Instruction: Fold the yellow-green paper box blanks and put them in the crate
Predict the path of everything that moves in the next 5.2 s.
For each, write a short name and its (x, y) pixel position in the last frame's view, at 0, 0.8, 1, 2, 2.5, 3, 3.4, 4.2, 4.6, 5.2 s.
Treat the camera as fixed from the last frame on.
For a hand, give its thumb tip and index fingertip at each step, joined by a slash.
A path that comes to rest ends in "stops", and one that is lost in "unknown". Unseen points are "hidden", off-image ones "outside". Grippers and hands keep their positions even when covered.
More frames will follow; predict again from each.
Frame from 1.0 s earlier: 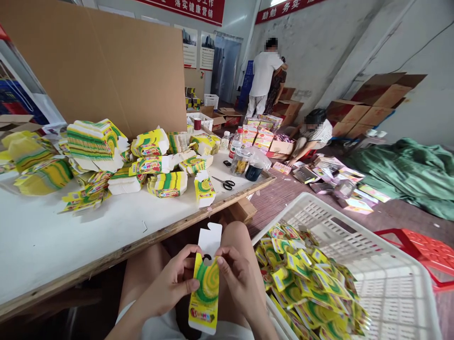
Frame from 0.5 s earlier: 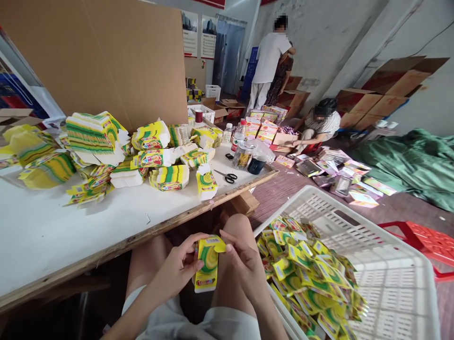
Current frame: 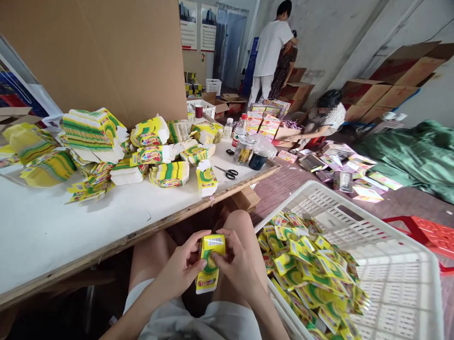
yellow-green paper box blank: (210, 263) (211, 264) (212, 265) (277, 230) hidden hidden hidden hidden hidden hidden
yellow-green paper box blank: hidden hidden hidden (210, 175) (206, 177) (192, 174) (223, 229) (212, 252) (210, 258) (210, 255)
left hand: (209, 259)/(210, 233) (209, 259)/(211, 235) (211, 259)/(212, 234) (229, 202)/(231, 186) (199, 193)/(204, 193) (193, 183)/(197, 182) (206, 259)/(215, 245) (200, 243)/(220, 248) (203, 249)/(219, 250) (210, 246)/(217, 243)
right hand: (216, 252)/(216, 234) (217, 252)/(216, 233) (222, 245)/(218, 234) (289, 246)/(290, 247) unknown

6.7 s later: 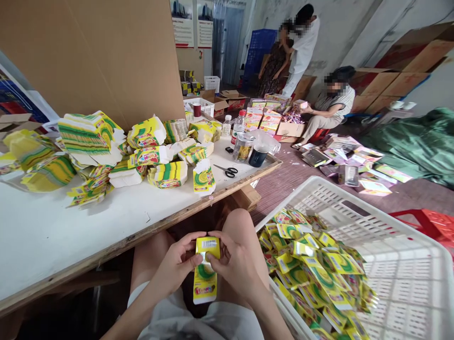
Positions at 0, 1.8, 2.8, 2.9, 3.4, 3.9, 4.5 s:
yellow-green paper box blank: hidden (225, 218) (208, 242) (208, 244) (209, 269) (206, 264) (211, 267)
left hand: (206, 255)/(208, 236) (206, 252)/(220, 245) (202, 237)/(203, 226) (203, 243)/(197, 221) (205, 265)/(206, 231) (205, 256)/(209, 234) (211, 257)/(211, 233)

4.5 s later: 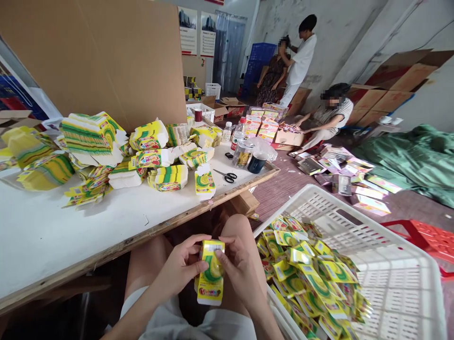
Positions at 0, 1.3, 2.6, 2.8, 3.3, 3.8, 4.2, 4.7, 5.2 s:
yellow-green paper box blank: hidden (203, 252) (206, 272) (208, 271) (204, 270) (216, 270) (336, 264) (327, 250) (327, 250)
yellow-green paper box blank: hidden hidden hidden hidden hidden hidden (204, 182) (231, 224) (213, 247)
left hand: (212, 262)/(211, 237) (196, 245)/(213, 241) (207, 261)/(209, 238) (208, 262)/(211, 241) (205, 260)/(208, 238) (221, 254)/(223, 239) (197, 186)/(192, 181) (212, 243)/(215, 236) (209, 248)/(223, 234)
right hand: (221, 248)/(221, 241) (214, 254)/(213, 250) (235, 247)/(226, 241) (216, 253)/(215, 240) (214, 253)/(215, 238) (230, 246)/(230, 243) (267, 249)/(266, 245) (237, 236)/(238, 230) (223, 250)/(220, 245)

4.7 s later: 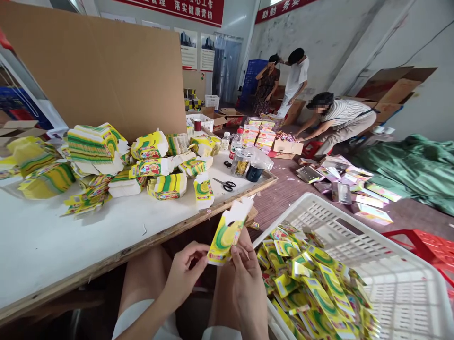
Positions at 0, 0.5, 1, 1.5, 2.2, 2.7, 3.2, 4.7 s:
yellow-green paper box blank: (228, 233) (210, 257) (209, 254) (211, 278) (209, 277) (210, 278) (222, 280) hidden
left hand: (209, 253)/(212, 246) (206, 258)/(219, 244) (209, 249)/(208, 241) (211, 273)/(211, 250) (210, 270)/(214, 248) (211, 271)/(213, 247) (225, 264)/(228, 246) (207, 252)/(222, 241)
right hand: (233, 246)/(235, 239) (219, 260)/(217, 255) (215, 261)/(216, 265) (222, 259)/(219, 251) (216, 264)/(216, 245) (218, 265)/(218, 249) (235, 261)/(237, 257) unknown

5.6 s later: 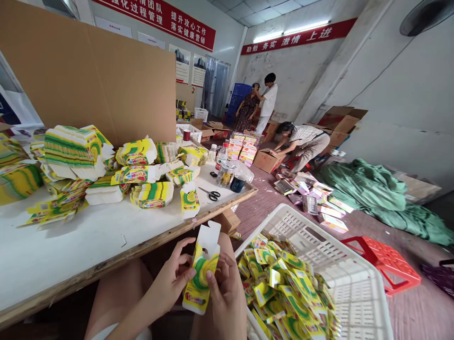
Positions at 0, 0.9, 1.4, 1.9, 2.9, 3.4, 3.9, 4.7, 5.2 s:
yellow-green paper box blank: (201, 272) (191, 285) (191, 286) (230, 258) hidden hidden hidden hidden hidden
yellow-green paper box blank: hidden hidden hidden (189, 199) (225, 252) (201, 282) (194, 270) (192, 274) (201, 279)
left hand: (197, 266)/(194, 241) (190, 279)/(197, 257) (191, 278)/(197, 252) (203, 244)/(206, 226) (203, 293)/(219, 277) (199, 277)/(213, 259) (193, 260)/(202, 257) (198, 261)/(205, 264) (198, 271)/(197, 246)
right hand: (207, 269)/(213, 254) (201, 272)/(200, 255) (199, 270)/(202, 251) (248, 265)/(253, 263) unknown

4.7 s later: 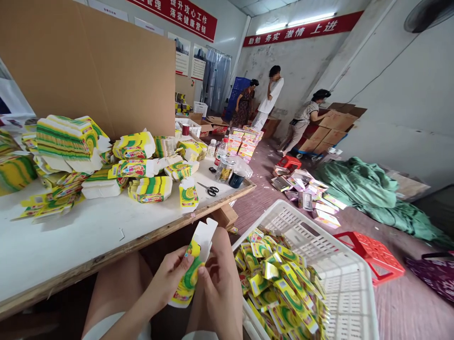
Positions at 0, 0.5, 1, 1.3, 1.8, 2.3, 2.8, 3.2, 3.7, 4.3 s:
yellow-green paper box blank: (192, 267) (200, 272) (199, 288) (195, 281) (196, 283) (196, 283) (197, 281) (199, 280) (206, 285) (207, 281)
left hand: (198, 255)/(204, 257) (198, 264)/(196, 240) (200, 279)/(203, 248) (197, 271)/(203, 250) (195, 277)/(206, 252) (197, 274)/(207, 249) (200, 272)/(207, 248) (202, 271)/(207, 247) (210, 271)/(216, 250) (208, 266)/(213, 250)
right hand: (203, 263)/(208, 249) (212, 264)/(211, 248) (218, 261)/(210, 251) (205, 265)/(205, 250) (205, 268)/(207, 253) (203, 265)/(206, 250) (205, 265)/(207, 250) (205, 265)/(208, 246) (216, 264)/(215, 253) (220, 262)/(216, 258)

